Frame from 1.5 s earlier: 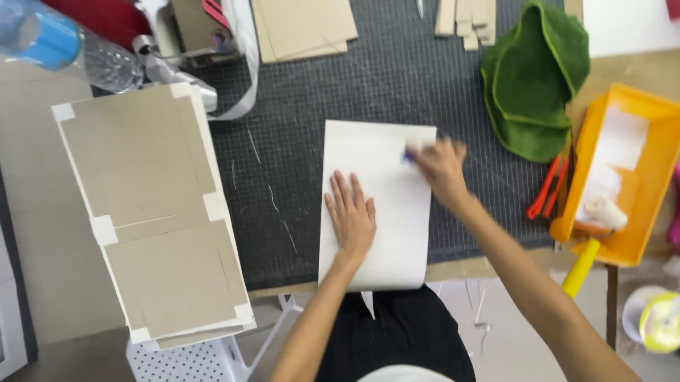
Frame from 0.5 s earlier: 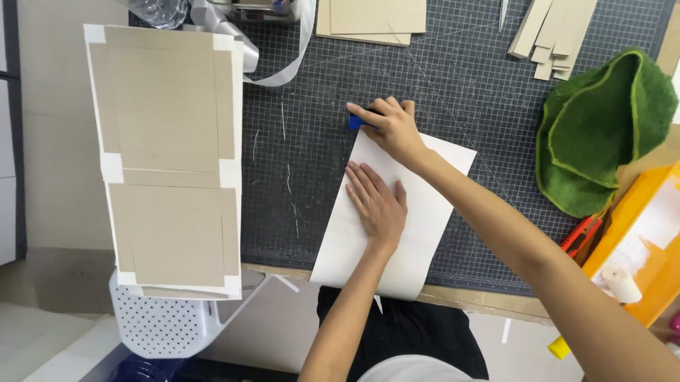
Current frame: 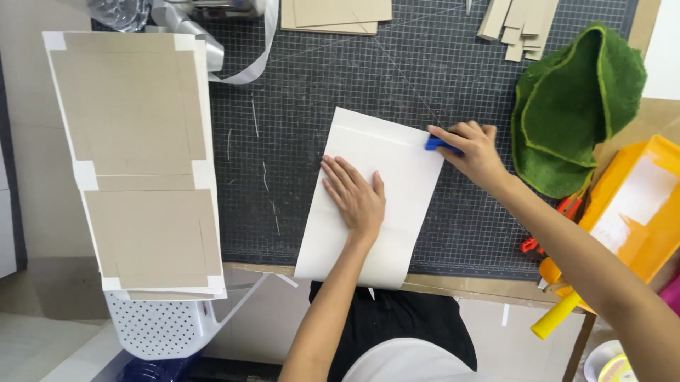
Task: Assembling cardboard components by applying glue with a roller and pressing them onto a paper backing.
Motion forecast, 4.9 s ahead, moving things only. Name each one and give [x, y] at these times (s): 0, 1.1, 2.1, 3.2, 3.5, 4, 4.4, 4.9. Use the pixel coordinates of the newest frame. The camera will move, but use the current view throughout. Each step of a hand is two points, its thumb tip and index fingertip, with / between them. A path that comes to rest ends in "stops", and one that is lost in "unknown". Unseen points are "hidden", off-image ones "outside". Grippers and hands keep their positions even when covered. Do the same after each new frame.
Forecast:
blue squeegee: [439, 143] [399, 245] [374, 226] [331, 158] [343, 109] [313, 157] [333, 153] [323, 189]
long white paper backing sheet: [372, 198] [366, 211] stops
left hand: [376, 174]/[340, 159] [372, 309]/[385, 272] [360, 270]/[371, 257] [351, 270]/[363, 261] [351, 268]/[363, 260] [351, 269]/[364, 260] [355, 267]/[368, 258] [351, 267]/[363, 260]
right hand: [440, 148]/[430, 128] [398, 254]/[385, 245] [370, 227]/[370, 221] [335, 165]/[333, 151] [340, 115]/[341, 93] [318, 160]/[316, 149] [336, 163]/[336, 146] [324, 197]/[319, 177]

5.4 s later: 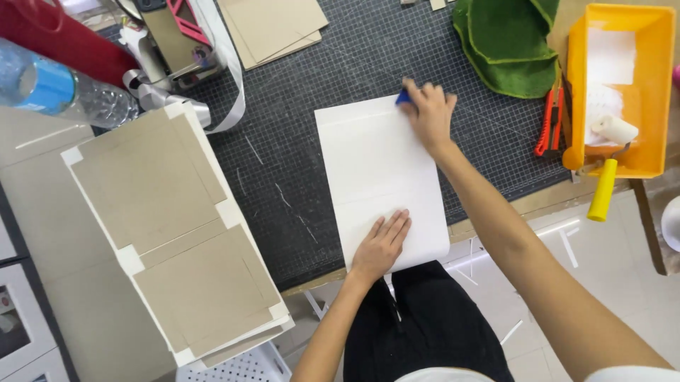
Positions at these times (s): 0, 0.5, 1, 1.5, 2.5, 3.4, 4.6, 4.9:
blue squeegee: [405, 98] [420, 104] [423, 152] [411, 129] [444, 95] [446, 137] [319, 151] [315, 147]
long white paper backing sheet: [382, 184] [384, 182] [386, 181] [386, 180] [390, 183] [399, 176] [403, 172] [405, 168]
left hand: [402, 239]/[411, 220] [402, 239]/[413, 220] [401, 238]/[412, 218] [403, 238]/[415, 220] [416, 231]/[420, 207] [425, 203]/[419, 175] [324, 156]/[299, 145] [323, 152]/[299, 141]
right hand: [401, 104]/[404, 80] [413, 110]/[420, 88] [421, 159]/[423, 139] [411, 131]/[411, 118] [442, 103]/[458, 75] [443, 146]/[450, 120] [375, 169]/[363, 154] [375, 168]/[363, 152]

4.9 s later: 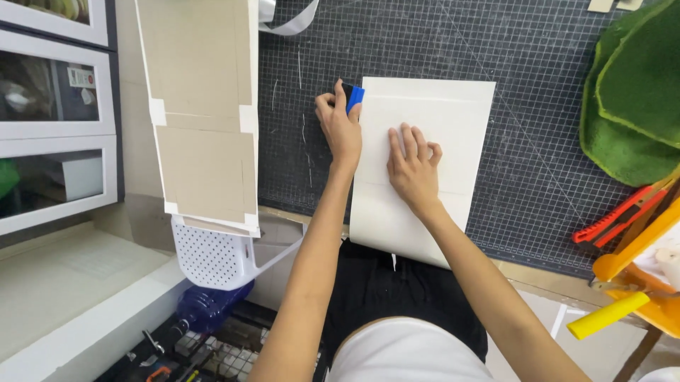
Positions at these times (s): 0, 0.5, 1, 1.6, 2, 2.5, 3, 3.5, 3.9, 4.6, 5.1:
blue squeegee: [353, 98] [345, 173] [354, 181] [373, 89] [372, 87] [382, 103] [377, 147] [388, 169] [405, 173] [466, 82] [354, 82]
long white paper backing sheet: [419, 172] [420, 175] [416, 177] [392, 183] [381, 176] [380, 176] [378, 178] [387, 176] [392, 176] stops
left hand: [359, 107]/[340, 83] [352, 179]/[334, 157] [359, 194]/[344, 174] [354, 194]/[343, 181] [349, 188]/[336, 174] [345, 191]/[336, 172] [343, 191]/[335, 171] [349, 193]/[342, 171] [381, 197]/[371, 169] [381, 196]/[374, 167] [359, 202]/[357, 162]
right hand: [394, 153]/[390, 132] [394, 154]/[390, 132] [365, 191]/[352, 173] [372, 95]/[372, 79] [364, 94]/[368, 78] [374, 110]/[376, 99] [374, 152]/[372, 143] [383, 175]/[384, 162] [402, 181]/[402, 165] [456, 86]/[467, 71] [346, 88]/[359, 67]

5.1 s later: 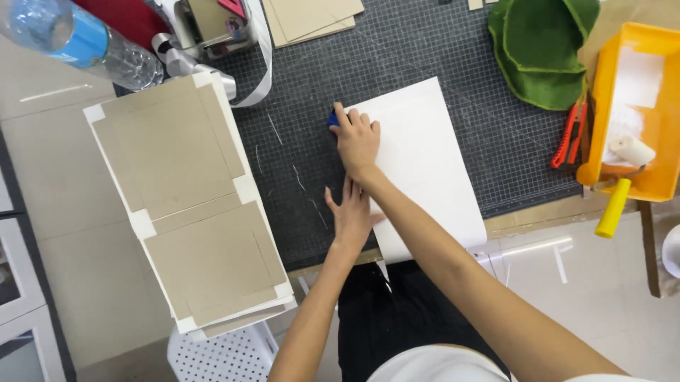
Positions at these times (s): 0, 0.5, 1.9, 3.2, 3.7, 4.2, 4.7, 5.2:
blue squeegee: [335, 118] [395, 140] [504, 151] stops
long white paper backing sheet: [410, 172] [413, 172] [490, 192] [434, 172] [421, 160] [409, 150] stops
square cardboard panel: [314, 14] [314, 14] [314, 14] [314, 14] [314, 14] [314, 14] outside [422, 208]
left hand: [384, 217]/[367, 182] [389, 219]/[357, 170] [535, 239]/[490, 203] [382, 138]/[356, 114] [414, 217]/[394, 186] [322, 70]/[304, 45] [301, 48]/[282, 35] [390, 249]/[386, 231]
right hand: [330, 125]/[337, 102] [402, 156]/[407, 134] [512, 334]/[499, 297] [490, 210]/[497, 192] [467, 227]/[491, 200] [387, 66]/[387, 53] [366, 3]/outside [459, 223]/[465, 206]

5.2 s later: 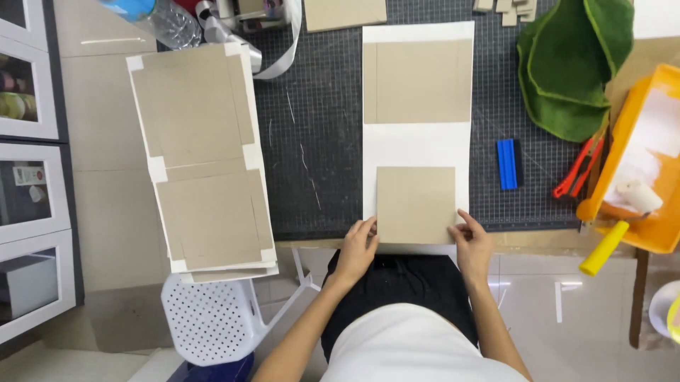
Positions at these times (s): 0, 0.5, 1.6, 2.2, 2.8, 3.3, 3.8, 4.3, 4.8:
long white paper backing sheet: [416, 143] [416, 143] [422, 157] [427, 149] [383, 111] [383, 109] [386, 134] stops
square cardboard panel: [415, 205] [417, 207] [388, 136] stops
narrow cardboard strip: hidden hidden hidden outside outside outside [367, 131] [379, 196] [404, 228]
narrow cardboard strip: hidden hidden hidden outside outside outside [369, 130] [380, 196] [410, 225]
left hand: [376, 236]/[377, 219] [377, 241]/[378, 221] [389, 157]/[384, 131] [383, 101]/[381, 97] [337, 56]/[323, 36] [366, 186]/[364, 171] [387, 171]/[374, 148] [394, 226]/[378, 205] [417, 261]/[404, 239]
right hand: [450, 228]/[459, 212] [451, 229]/[459, 215] [478, 3]/outside [491, 3]/outside outside outside [386, 176]/[378, 158] [392, 238]/[387, 219] [412, 272]/[407, 252]

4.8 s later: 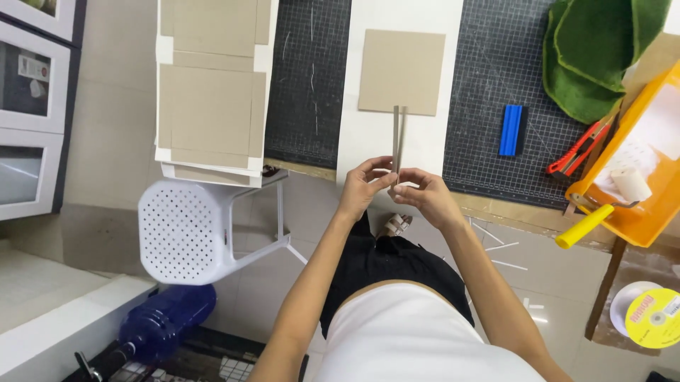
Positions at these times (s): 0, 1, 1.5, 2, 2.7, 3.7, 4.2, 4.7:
square cardboard panel: [402, 72] [402, 72] [396, 70] [390, 62] stops
narrow cardboard strip: [395, 143] [351, 59] [351, 66] stops
narrow cardboard strip: [402, 143] [445, 71] [443, 68] [443, 67] [436, 76] [431, 72] [430, 72] [445, 74]
left hand: [400, 177]/[393, 157] [359, 93]/[340, 63] [356, 108]/[355, 87] [355, 108]/[357, 88] [355, 111]/[357, 89] [355, 112]/[358, 95] stops
right hand: [392, 190]/[393, 173] [429, 96]/[455, 81] [406, 94]/[445, 74] [404, 95]/[437, 69] [415, 90]/[449, 73] [420, 92]/[439, 73] [425, 89]/[443, 76] [444, 86]/[454, 72]

